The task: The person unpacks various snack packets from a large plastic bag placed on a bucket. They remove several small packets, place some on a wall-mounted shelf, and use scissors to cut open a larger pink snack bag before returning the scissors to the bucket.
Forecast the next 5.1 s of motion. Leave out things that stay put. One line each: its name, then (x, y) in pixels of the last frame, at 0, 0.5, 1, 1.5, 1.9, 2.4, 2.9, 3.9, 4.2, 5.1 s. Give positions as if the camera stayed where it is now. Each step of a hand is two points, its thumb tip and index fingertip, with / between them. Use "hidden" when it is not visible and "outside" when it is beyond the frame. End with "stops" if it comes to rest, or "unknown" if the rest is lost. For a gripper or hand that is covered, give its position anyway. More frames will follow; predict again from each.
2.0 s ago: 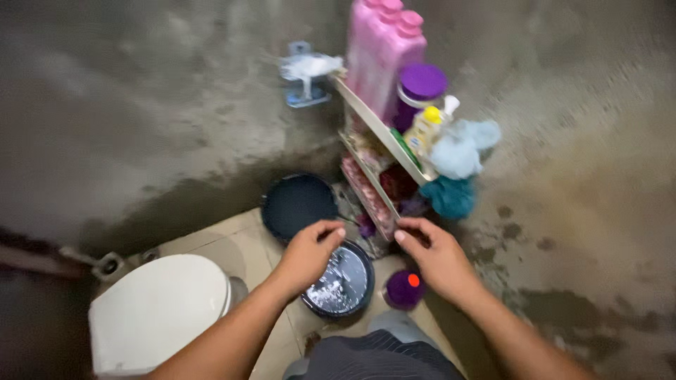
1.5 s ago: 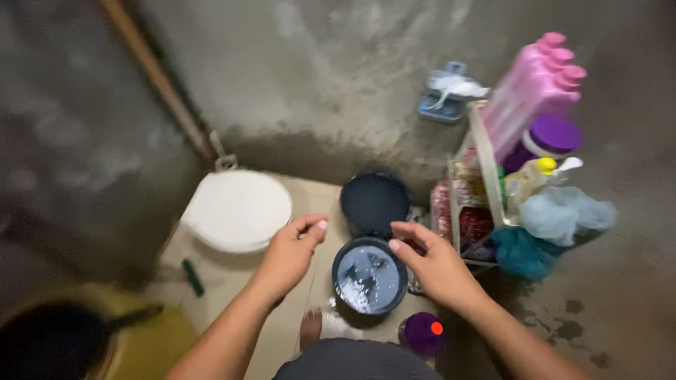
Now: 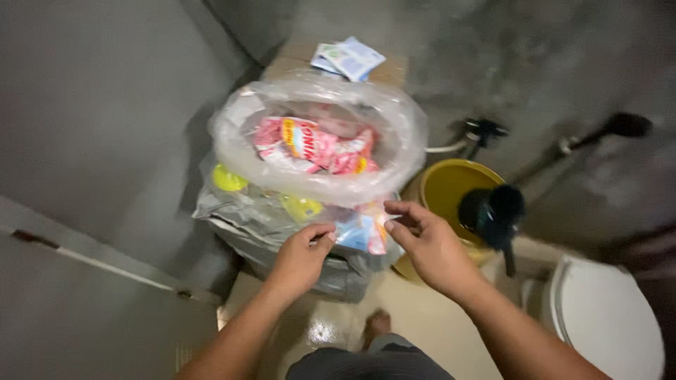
large clear plastic bag: (319, 142) (327, 135) (319, 132) (316, 137) (316, 147) (309, 145) (301, 134) (311, 141) (302, 138) (310, 142)
small blue box: hidden hidden hidden hidden (321, 186) (316, 185) (291, 116) (268, 120) (268, 120) (282, 143)
yellow sponge pack: (301, 207) (301, 207) (301, 207) (301, 207) (301, 207) (301, 207) (301, 207) (299, 193) (291, 170) (267, 153)
left hand: (333, 234)/(333, 228) (328, 196)/(322, 153) (316, 196)/(320, 186) (314, 209)/(321, 197) (318, 225)/(315, 220) (311, 216)/(311, 214) (300, 186)/(298, 182) (280, 186)/(272, 188) (259, 171)/(240, 156) (266, 163)/(255, 144)
right hand: (388, 226)/(386, 209) (336, 154)/(329, 152) (330, 168)/(323, 152) (321, 157)/(312, 158) (332, 188)/(335, 182) (324, 190)/(329, 185) (297, 108)/(308, 96) (288, 181)/(280, 159) (284, 158)/(290, 133) (288, 146)/(295, 142)

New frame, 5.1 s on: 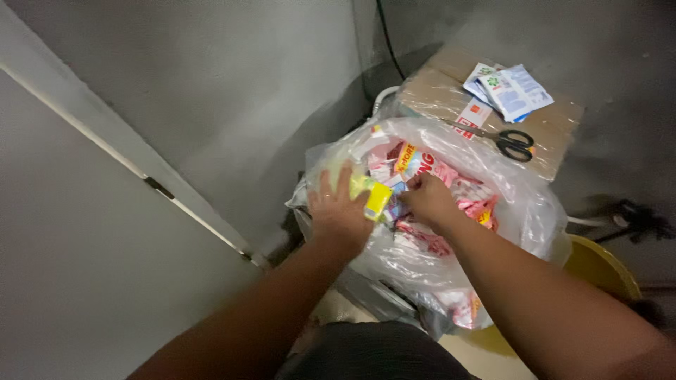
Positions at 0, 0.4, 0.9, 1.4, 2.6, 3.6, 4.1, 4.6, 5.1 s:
large clear plastic bag: (433, 216) (427, 214) (436, 209) (428, 198) (444, 218) stops
small blue box: (395, 196) (400, 169) (383, 167) (371, 181) (371, 181) hidden hidden hidden hidden
yellow sponge pack: (373, 197) (360, 189) (361, 193) (369, 197) (377, 215) stops
strip of pink Wings sachets: (423, 234) (423, 234) (423, 234) (423, 234) (425, 207) (424, 194) (387, 195) (381, 193) (382, 182)
left hand: (372, 221)/(366, 192) (335, 206)/(340, 169) (347, 205)/(343, 159) (362, 205)/(370, 175) (418, 230)/(408, 211) (397, 155)/(411, 152) (358, 148)/(369, 139) (351, 146)/(368, 143) (352, 135)/(378, 130)
right hand: (398, 196)/(406, 191) (409, 168)/(412, 165) (392, 174)/(398, 171) (458, 208)/(457, 192) (443, 190)/(439, 187) (470, 182)/(471, 177) (446, 242)/(443, 236) (433, 240)/(431, 234) (394, 235)/(397, 230)

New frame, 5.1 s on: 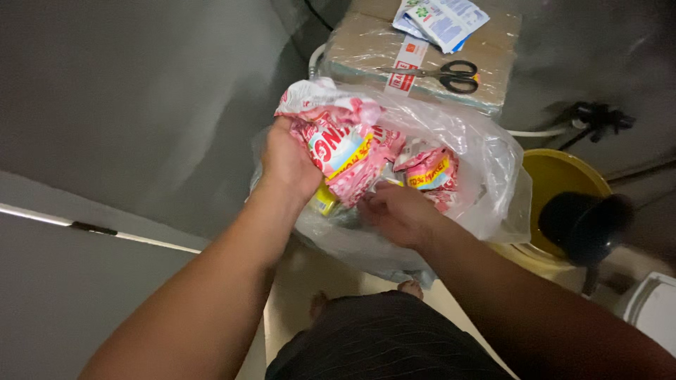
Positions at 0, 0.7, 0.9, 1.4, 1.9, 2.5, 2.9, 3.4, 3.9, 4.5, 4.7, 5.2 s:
strip of pink Wings sachets: (343, 150) (352, 155) (356, 154) (354, 152) (353, 160) (365, 174) (393, 183) (390, 185) (393, 188) (387, 189) (387, 188) (379, 181)
single pink Wings sachet: hidden hidden hidden hidden hidden hidden hidden (388, 143) (389, 140) (343, 128) (343, 127) (325, 125)
left hand: (294, 109)/(320, 97) (271, 117)/(293, 98) (271, 116)/(293, 97) (272, 114)/(293, 94) (274, 121)/(299, 105) (338, 150)/(342, 144) (380, 151)/(371, 136) (361, 133)/(374, 141) (353, 131)/(367, 134) (330, 128)/(344, 124) (325, 126)/(341, 130) (301, 124)/(317, 125)
right hand: (372, 199)/(373, 192) (413, 181)/(406, 182) (420, 178)/(406, 174) (427, 176)/(419, 169) (424, 180)/(421, 177) (406, 139)/(404, 139) (415, 136)/(412, 132) (415, 146)/(415, 140) (426, 132)/(422, 134) (409, 164)/(412, 154) (392, 173)/(394, 154) (408, 170)/(413, 169)

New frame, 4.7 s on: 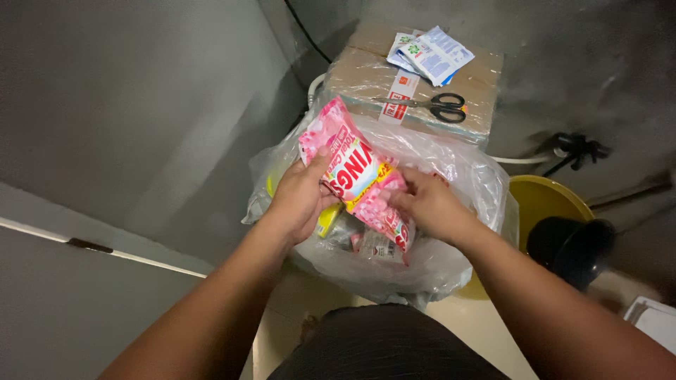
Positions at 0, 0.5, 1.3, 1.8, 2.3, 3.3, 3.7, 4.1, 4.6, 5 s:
strip of pink Wings sachets: (380, 209) (373, 203) (370, 199) (369, 193) (378, 180) (379, 182) (382, 184) (379, 181) (381, 184) (382, 186)
single pink Wings sachet: (340, 151) (323, 149) (320, 143) (313, 138) (319, 138) (314, 147) (314, 149) (307, 152) stops
black-handled scissors: (429, 104) (429, 104) (426, 109) (410, 116) (358, 254) (337, 219) (340, 214) (339, 214) (342, 207) (346, 200)
left hand: (324, 150)/(338, 154) (301, 147)/(315, 149) (298, 140)/(314, 143) (293, 137)/(310, 138) (297, 140)/(317, 139) (291, 149)/(310, 147) (291, 150)/(312, 149) (285, 153)/(307, 152) stops
right hand: (386, 194)/(387, 177) (401, 193)/(405, 192) (442, 116)/(437, 104) (423, 136)/(427, 111) (373, 259)/(343, 254) (334, 232)/(322, 228) (336, 227)/(324, 222) (330, 232)/(323, 222) (333, 218)/(324, 209) (339, 209)/(328, 209)

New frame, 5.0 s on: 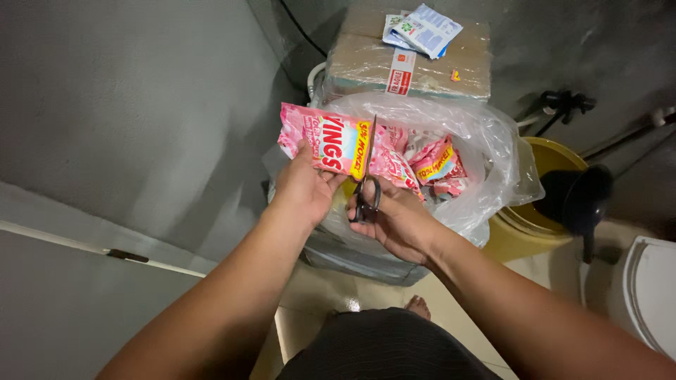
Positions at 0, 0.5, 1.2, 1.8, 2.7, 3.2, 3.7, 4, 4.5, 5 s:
large clear plastic bag: (406, 174) (406, 174) (406, 174) (406, 174) (406, 174) (392, 161) (348, 164) (369, 160) (398, 155) (405, 146)
strip of pink Wings sachets: (393, 164) (393, 165) (395, 166) (387, 193) stops
single pink Wings sachet: (325, 139) (324, 140) (322, 143) (314, 136) (350, 25) (329, 31) (334, 79) (326, 90) (341, 90) (350, 87)
black-handled scissors: (367, 178) (368, 170) (371, 168) (387, 144) (428, 79) stops
left hand: (301, 144)/(321, 140) (301, 144)/(320, 140) (300, 148)/(318, 143) (297, 138)/(312, 139) (327, 30)/(338, 37) (313, 37)/(316, 44) (326, 84)/(327, 80) (324, 100)/(305, 88) (324, 99)/(324, 101) (336, 100)/(328, 98)
right hand: (370, 183)/(356, 187) (376, 172)/(357, 182) (374, 176)/(361, 178) (388, 160)/(387, 147) (452, 73)/(448, 64) (404, 147)/(390, 142) (390, 150)/(378, 144) (403, 145)/(396, 127) (428, 148)/(419, 127) (446, 142)/(440, 126)

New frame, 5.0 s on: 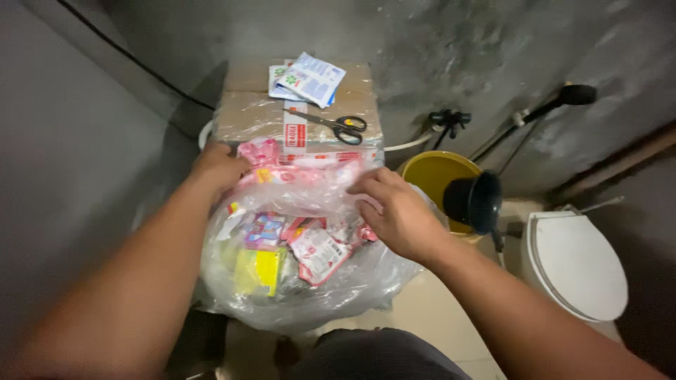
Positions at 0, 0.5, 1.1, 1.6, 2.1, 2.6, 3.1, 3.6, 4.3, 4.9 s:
strip of pink Wings sachets: (320, 251) (320, 251) (331, 239) (297, 212) (280, 210) (272, 205) (276, 208) (287, 207) (333, 228) (341, 221)
left hand: (248, 166)/(240, 163) (288, 196)/(287, 181) (326, 228)/(321, 207) (291, 198)/(301, 194) (237, 189)/(262, 178) (212, 206)/(233, 195) (212, 213)/(240, 199) (248, 196)/(280, 185) (309, 219)/(308, 200) (312, 225)/(304, 214)
right hand: (361, 208)/(352, 193) (348, 185)/(342, 159) (357, 223)/(361, 192) (346, 194)/(338, 174) (331, 224)/(336, 224) (337, 225)/(336, 205) (354, 219)/(353, 218) (328, 225)/(327, 210) (334, 215)/(330, 216) (360, 143)/(355, 134)

